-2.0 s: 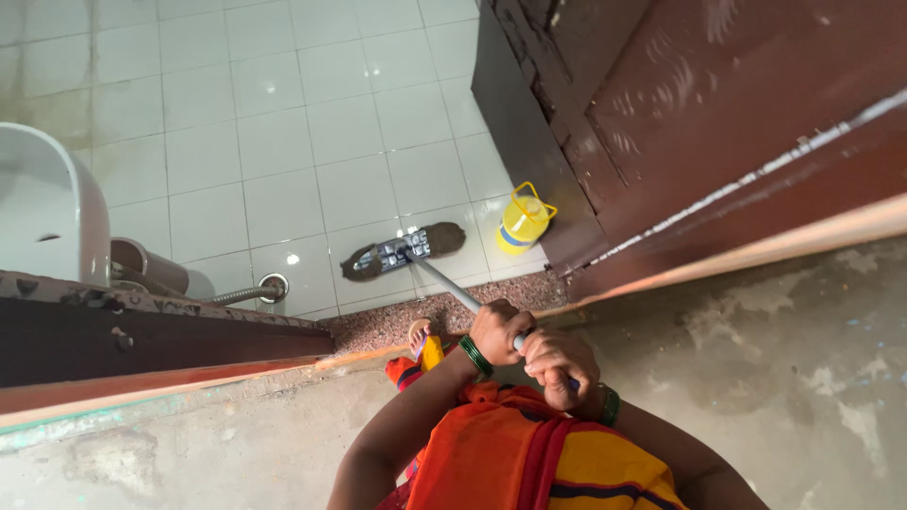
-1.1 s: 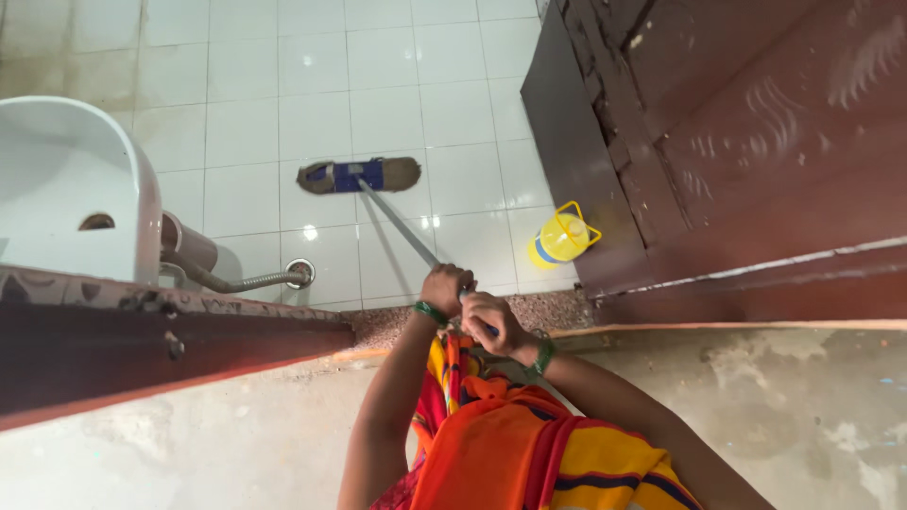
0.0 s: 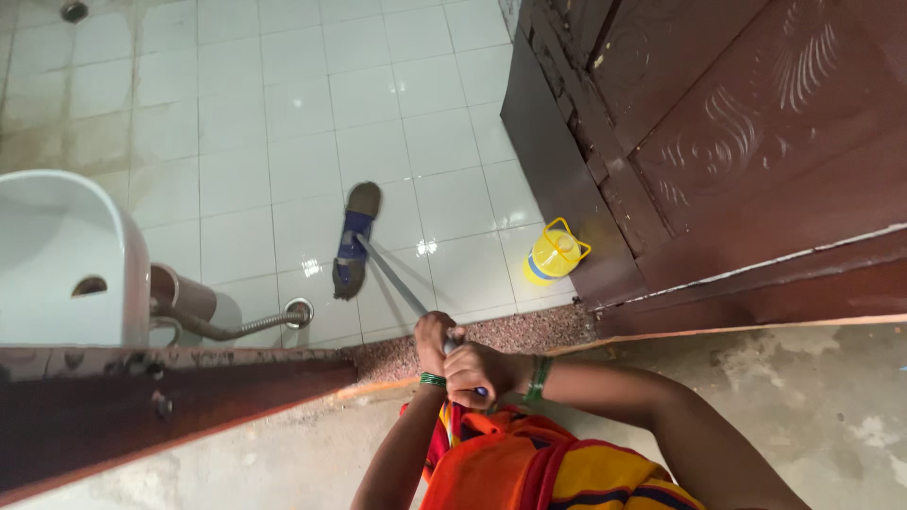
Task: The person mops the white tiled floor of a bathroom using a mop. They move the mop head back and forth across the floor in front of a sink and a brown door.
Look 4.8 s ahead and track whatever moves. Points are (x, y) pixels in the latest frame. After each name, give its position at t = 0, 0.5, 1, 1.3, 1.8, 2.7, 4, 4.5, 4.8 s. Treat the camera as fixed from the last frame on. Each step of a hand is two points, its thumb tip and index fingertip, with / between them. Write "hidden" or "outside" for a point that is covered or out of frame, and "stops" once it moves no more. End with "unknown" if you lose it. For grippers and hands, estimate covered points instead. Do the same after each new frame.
flat mop with blue head and grey handle: (360, 241) (384, 155) (480, 220) (496, 316) (450, 341) (399, 264) (428, 300) (331, 364) (264, 411)
left hand: (460, 327)/(452, 324) (455, 238)/(451, 234) (539, 320)/(534, 318) (595, 390)/(582, 381) (554, 438)/(546, 430) (469, 380)/(459, 376) (437, 424)/(432, 418) (387, 501)/(382, 481) outside
right hand: (453, 397)/(462, 396) (430, 274)/(442, 283) (532, 360)/(534, 365) (613, 437)/(601, 441) outside (432, 432)/(434, 439) (410, 476)/(403, 468) outside outside

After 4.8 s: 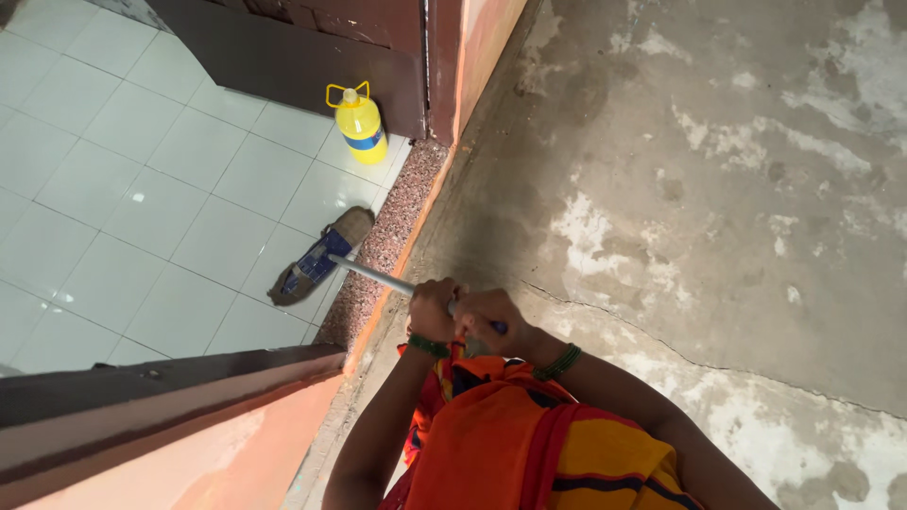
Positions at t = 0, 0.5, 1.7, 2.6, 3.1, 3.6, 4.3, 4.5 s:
flat mop with blue head and grey handle: (330, 258) (363, 211) (394, 144) (257, 100) (291, 94) (353, 43) (152, 45) (122, 62)
left hand: (470, 295)/(457, 295) (464, 237)/(461, 237) (525, 148)/(513, 145) (394, 141)/(389, 140) (428, 112)/(420, 109) (442, 54)/(434, 50) (294, 91)/(291, 93) (264, 97)/(261, 100)
right hand: (466, 317)/(464, 332) (464, 250)/(473, 263) (544, 100)/(537, 123) (395, 131)/(395, 143) (427, 84)/(427, 92) (455, 16)/(447, 21) (269, 71)/(271, 78) (229, 71)/(234, 79)

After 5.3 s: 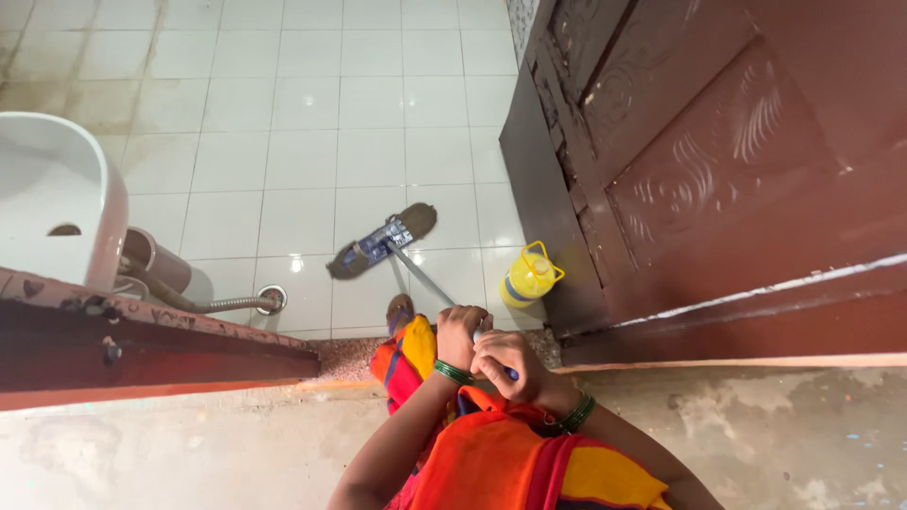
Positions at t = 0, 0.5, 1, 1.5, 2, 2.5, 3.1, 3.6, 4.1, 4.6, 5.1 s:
flat mop with blue head and grey handle: (388, 244) (385, 229) (357, 93) (421, 105) (458, 246) (467, 288) (396, 187) (374, 212) (384, 356) (380, 378) (333, 205)
left hand: (489, 320)/(485, 319) (461, 302)/(451, 310) (403, 183)/(396, 183) (467, 214)/(455, 213) (522, 336)/(515, 332) (563, 385)/(549, 368) (451, 302)/(444, 298) (429, 329)/(421, 328) (499, 442)/(486, 439) (482, 474)/(472, 466) (413, 308)/(406, 309)
right hand: (481, 360)/(482, 369) (440, 361)/(449, 363) (373, 221)/(386, 227) (434, 214)/(437, 221) (515, 366)/(512, 368) (580, 409)/(569, 417) (425, 318)/(424, 324) (396, 355)/(393, 362) (494, 492)/(483, 497) outside (380, 331)/(378, 338)

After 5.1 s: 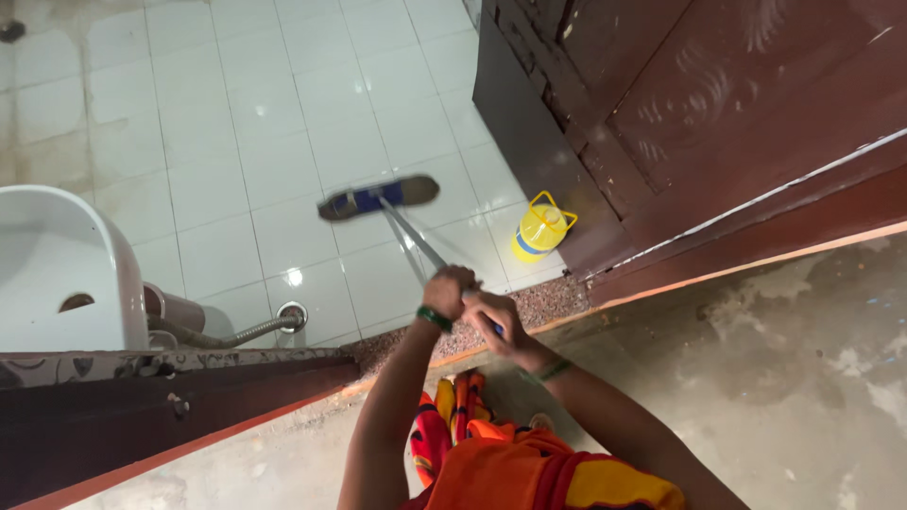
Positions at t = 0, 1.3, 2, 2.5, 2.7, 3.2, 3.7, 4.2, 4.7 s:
flat mop with blue head and grey handle: (383, 201) (442, 355) (319, 224) (402, 294) (449, 310) (446, 188) (347, 174) (336, 277) (472, 307)
left hand: (481, 284)/(473, 287) (576, 412)/(565, 406) (435, 318)/(425, 326) (548, 351)/(524, 358) (600, 363)/(575, 360) (524, 280)/(508, 279) (434, 248)/(424, 256) (475, 330)/(465, 336) (607, 389)/(592, 390)
right hand: (471, 311)/(469, 318) (631, 488)/(606, 479) (422, 370)/(428, 374) (557, 390)/(540, 400) (635, 389)/(613, 403) (503, 296)/(497, 304) (415, 275)/(416, 286) (479, 388)/(482, 386) (624, 463)/(630, 466)

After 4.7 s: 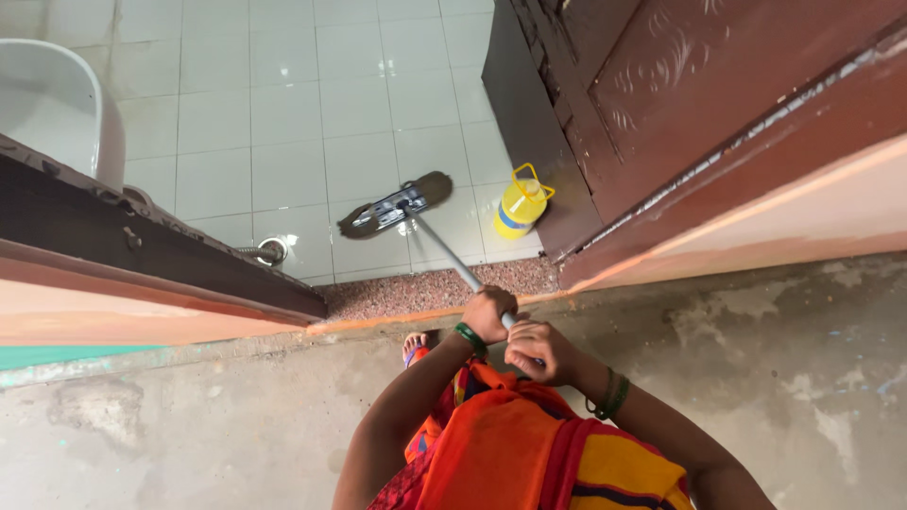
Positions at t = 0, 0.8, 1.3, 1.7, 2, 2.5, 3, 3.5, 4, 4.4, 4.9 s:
flat mop with blue head and grey handle: (404, 208) (355, 224) (260, 210) (316, 252) (363, 270) (398, 212) (409, 111) (405, 156) (430, 150) (419, 38) outside
left hand: (523, 315)/(510, 315) (498, 309)/(487, 300) (416, 276)/(404, 275) (478, 318)/(467, 316) (521, 348)/(508, 341) (469, 307)/(459, 298) (444, 228)/(443, 227) (501, 256)/(491, 248) (524, 231)/(511, 222) (482, 132)/(471, 135) (429, 15)/(420, 17)
right hand: (509, 355)/(515, 361) (497, 311)/(482, 313) (410, 273)/(398, 288) (492, 330)/(474, 343) (529, 376)/(514, 381) (429, 322)/(432, 324) (412, 237)/(415, 242) (497, 251)/(489, 262) (522, 214)/(512, 225) (455, 119)/(460, 127) outside

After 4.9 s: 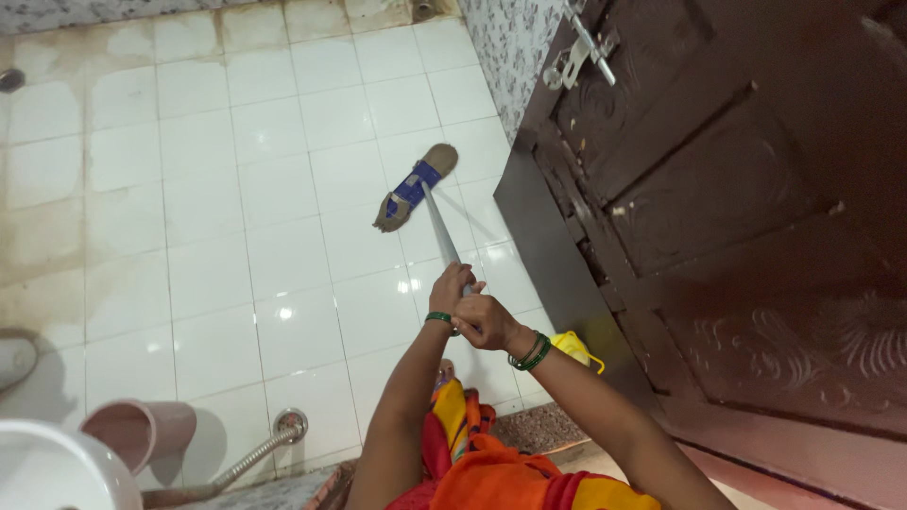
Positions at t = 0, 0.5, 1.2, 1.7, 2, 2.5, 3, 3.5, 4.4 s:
flat mop with blue head and grey handle: (422, 186) (426, 246) (330, 262) (295, 148) (351, 127) (420, 230) (366, 301) (230, 200) (369, 358)
left hand: (482, 281)/(470, 280) (529, 337)/(522, 336) (427, 330)/(412, 338) (384, 230)/(388, 238) (425, 215)/(419, 211) (511, 279)/(504, 276) (497, 337)/(493, 334) (361, 258)/(352, 262) (533, 345)/(522, 351)
right hand: (456, 319)/(465, 324) (541, 354)/(534, 367) (415, 395)/(430, 390) (380, 270)/(394, 269) (400, 238)/(409, 241) (507, 280)/(505, 296) (527, 331)/(517, 348) (348, 268)/(344, 267) (557, 363)/(564, 381)

